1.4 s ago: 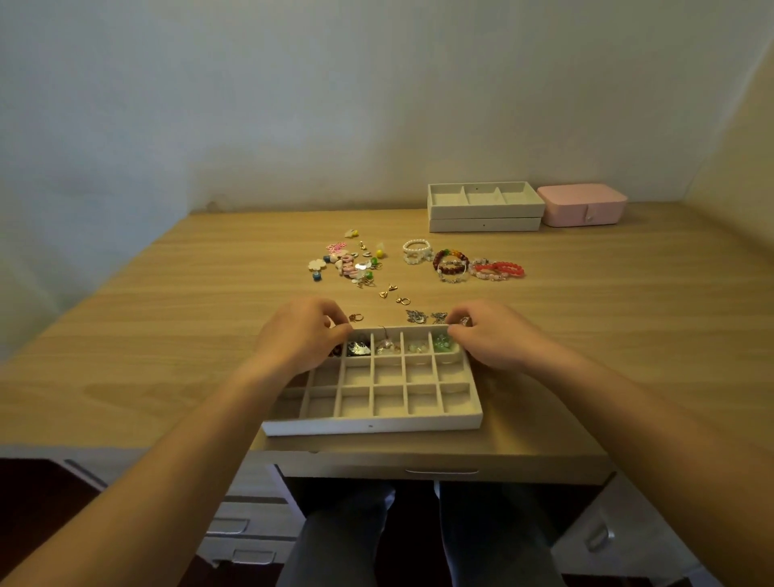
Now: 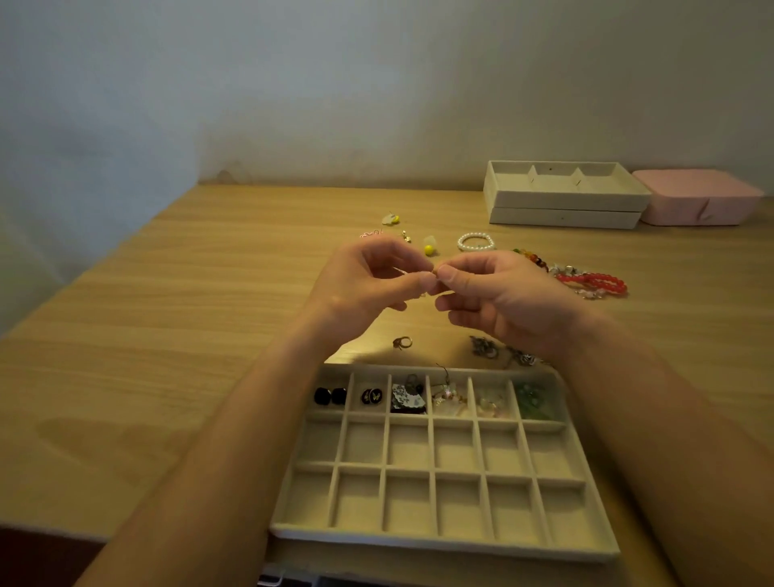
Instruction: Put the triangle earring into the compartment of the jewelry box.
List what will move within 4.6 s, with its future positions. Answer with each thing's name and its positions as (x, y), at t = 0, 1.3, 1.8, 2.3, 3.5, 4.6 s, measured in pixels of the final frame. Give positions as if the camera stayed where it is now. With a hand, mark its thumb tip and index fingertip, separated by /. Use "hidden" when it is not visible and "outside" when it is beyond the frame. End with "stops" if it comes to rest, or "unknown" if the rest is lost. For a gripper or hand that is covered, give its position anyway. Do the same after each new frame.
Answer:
triangle earring: (435, 280) (334, 389) (323, 433) (331, 432) stops
triangle earring: (448, 301) (448, 301) (448, 301) (448, 301) (448, 301) (415, 273)
left hand: (432, 282)/(429, 270) (328, 351)/(335, 348) (321, 413)/(318, 381) (327, 408)/(323, 384) (384, 293)/(399, 295) (408, 276)/(413, 272)
right hand: (439, 277)/(423, 280) (341, 386)/(331, 383) (331, 431)/(322, 425) (343, 418)/(323, 423) (473, 270)/(461, 268) (421, 272)/(413, 272)

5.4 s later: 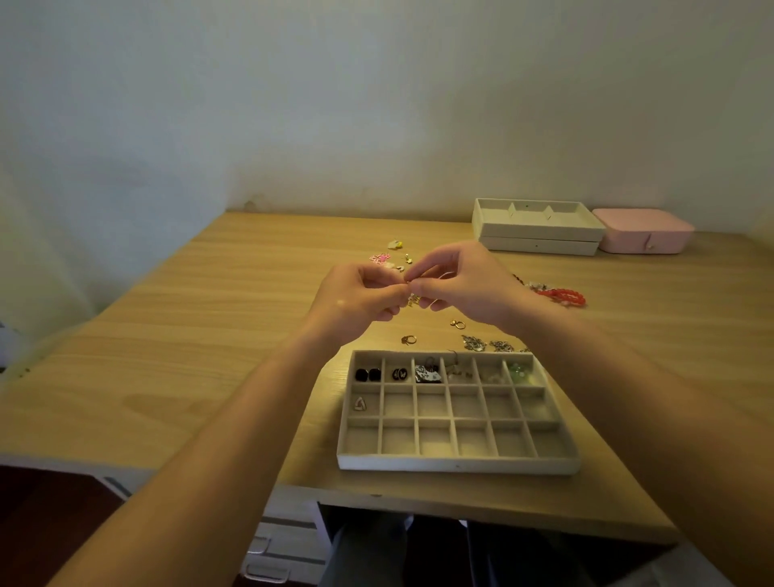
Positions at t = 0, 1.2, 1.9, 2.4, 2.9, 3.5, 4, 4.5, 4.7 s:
triangle earring: (409, 287) (367, 390) (364, 400) (368, 403) (369, 404) (369, 405) (373, 403) (389, 406) (389, 406)
left hand: (409, 292)/(410, 293) (353, 380)/(363, 382) (328, 371)/(358, 388) (340, 375)/(360, 393) (341, 375)/(360, 396) (339, 375)/(352, 398) (339, 376)/(359, 392) (349, 356)/(354, 350) (366, 356)/(370, 347)
right hand: (412, 284)/(405, 281) (374, 392)/(365, 382) (379, 381)/(356, 389) (378, 376)/(358, 376) (385, 377)/(361, 367) (391, 380)/(357, 385) (393, 378)/(365, 380) (402, 339)/(390, 338) (403, 345)/(402, 348)

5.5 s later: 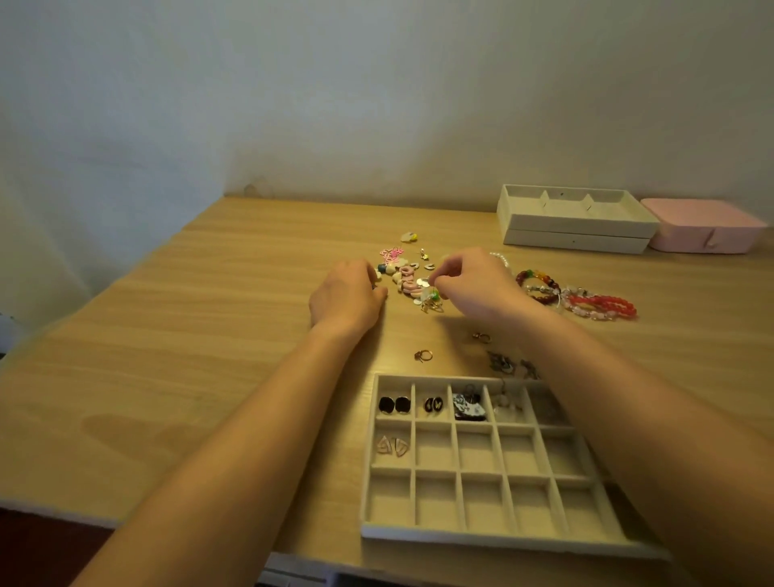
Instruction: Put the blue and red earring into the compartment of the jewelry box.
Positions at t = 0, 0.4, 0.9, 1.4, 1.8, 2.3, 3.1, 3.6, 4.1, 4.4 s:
white flower earring with red center and blue bead: (382, 283) (392, 276) (409, 299) (437, 295) (435, 318) (448, 391) (433, 454) (436, 452) (433, 447) (432, 446)
left hand: (384, 282)/(373, 273) (390, 255)/(374, 244) (406, 264)/(408, 266) (412, 269)/(422, 272) (412, 283)/(422, 287) (419, 370)/(428, 354) (422, 431)/(424, 409) (428, 443)/(442, 435) (433, 428)/(429, 423) (417, 425)/(426, 426)
right hand: (438, 278)/(423, 282) (422, 280)/(404, 248) (407, 306)/(401, 300) (450, 286)/(442, 292) (452, 320)/(441, 321) (457, 385)/(441, 376) (429, 446)/(433, 440) (447, 427)/(433, 433) (458, 424)/(425, 436) (455, 425)/(426, 436)

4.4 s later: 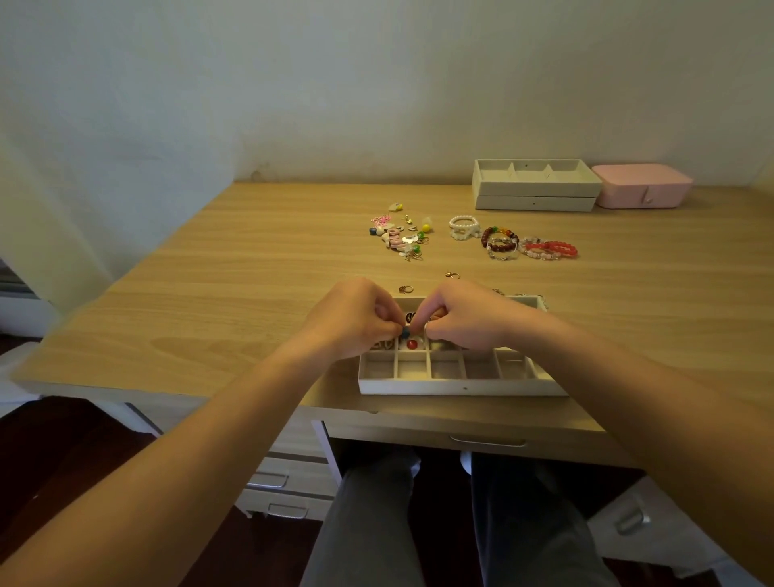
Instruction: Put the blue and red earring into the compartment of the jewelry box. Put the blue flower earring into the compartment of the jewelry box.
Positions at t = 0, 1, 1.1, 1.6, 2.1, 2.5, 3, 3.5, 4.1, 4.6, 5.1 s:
white flower earring with red center and blue bead: (379, 230) (379, 230) (381, 227) (376, 229) (421, 224) (414, 234) (427, 219) (425, 243) (419, 315) (420, 325) (429, 316)
left hand: (399, 327)/(405, 326) (373, 232)/(380, 217) (374, 232)/(382, 217) (369, 227)/(367, 212) (417, 208)/(412, 201) (419, 209)/(413, 212) (427, 219)/(423, 217) (421, 246)/(422, 238) (398, 315)/(403, 312) (409, 327)/(403, 320) (421, 325)/(401, 319)
right hand: (426, 323)/(405, 334) (412, 226)/(405, 225) (411, 224)/(404, 223) (415, 218)/(408, 217) (415, 210)/(414, 206) (412, 223)/(412, 208) (428, 212)/(429, 206) (425, 236)/(428, 226) (417, 318)/(416, 301) (418, 324)/(414, 306) (427, 315)/(424, 298)

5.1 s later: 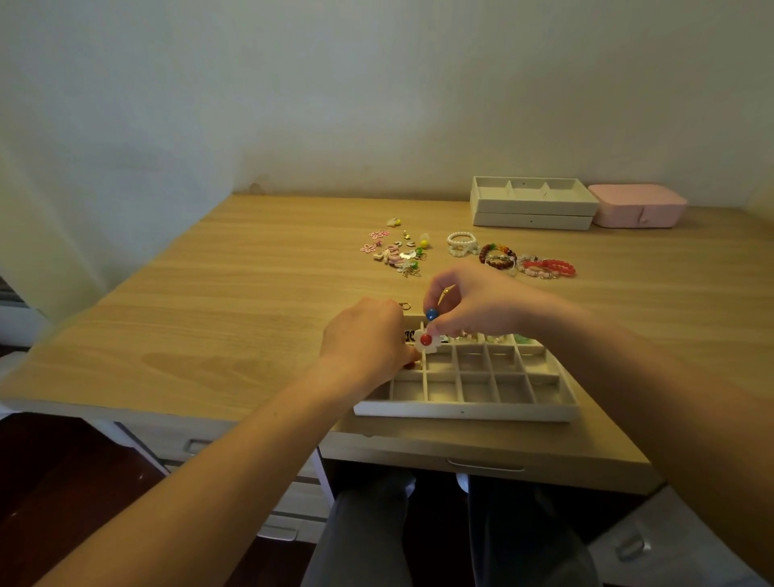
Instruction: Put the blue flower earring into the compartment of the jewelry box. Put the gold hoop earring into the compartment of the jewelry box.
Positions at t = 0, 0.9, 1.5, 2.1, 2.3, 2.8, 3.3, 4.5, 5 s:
white flower earring with red center and blue bead: (427, 335) (436, 332) (416, 349) (407, 359) (407, 359) (408, 358) (408, 359) (431, 359) (431, 359)
left hand: (418, 344)/(398, 337) (419, 359)/(406, 358) (409, 351)/(402, 345) (407, 357)/(393, 348) (406, 359)/(398, 348) (409, 360)/(404, 348) (409, 358)/(402, 339) (390, 335)/(388, 323) (396, 288)/(401, 282)
right hand: (425, 334)/(421, 316) (435, 330)/(432, 311) (410, 348)/(409, 329) (402, 355)/(400, 342) (399, 360)/(401, 349) (407, 358)/(405, 357) (415, 341)/(409, 348) (430, 352)/(424, 350) (467, 276)/(456, 278)

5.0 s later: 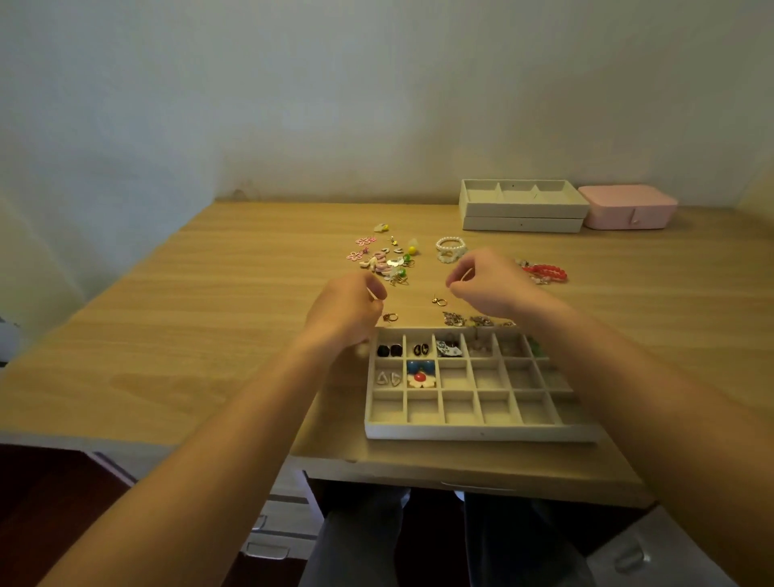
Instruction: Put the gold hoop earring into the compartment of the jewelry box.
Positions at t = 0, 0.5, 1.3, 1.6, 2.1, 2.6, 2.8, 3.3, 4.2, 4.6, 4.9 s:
gold hoop earring with dark stone: (391, 317) (401, 314) (432, 259) (438, 264) (439, 268) (436, 268) (433, 273) (430, 265) (460, 351) (457, 375) (457, 380)
left hand: (382, 299)/(387, 293) (402, 315)/(403, 313) (429, 273)/(423, 257) (432, 273)/(435, 257) (436, 275)/(439, 263) (433, 270)/(433, 256) (431, 271)/(427, 257) (428, 264)/(419, 242) (453, 354)/(452, 336) (457, 377)/(456, 362) (453, 375)/(457, 372)
right hand: (455, 285)/(444, 288) (437, 282)/(432, 284) (439, 265)/(439, 260) (443, 261)/(442, 255) (445, 265)/(443, 265) (439, 271)/(436, 267) (438, 266)/(435, 262) (434, 266)/(427, 255) (469, 356)/(462, 349) (459, 371)/(448, 370) (459, 371)/(448, 372)

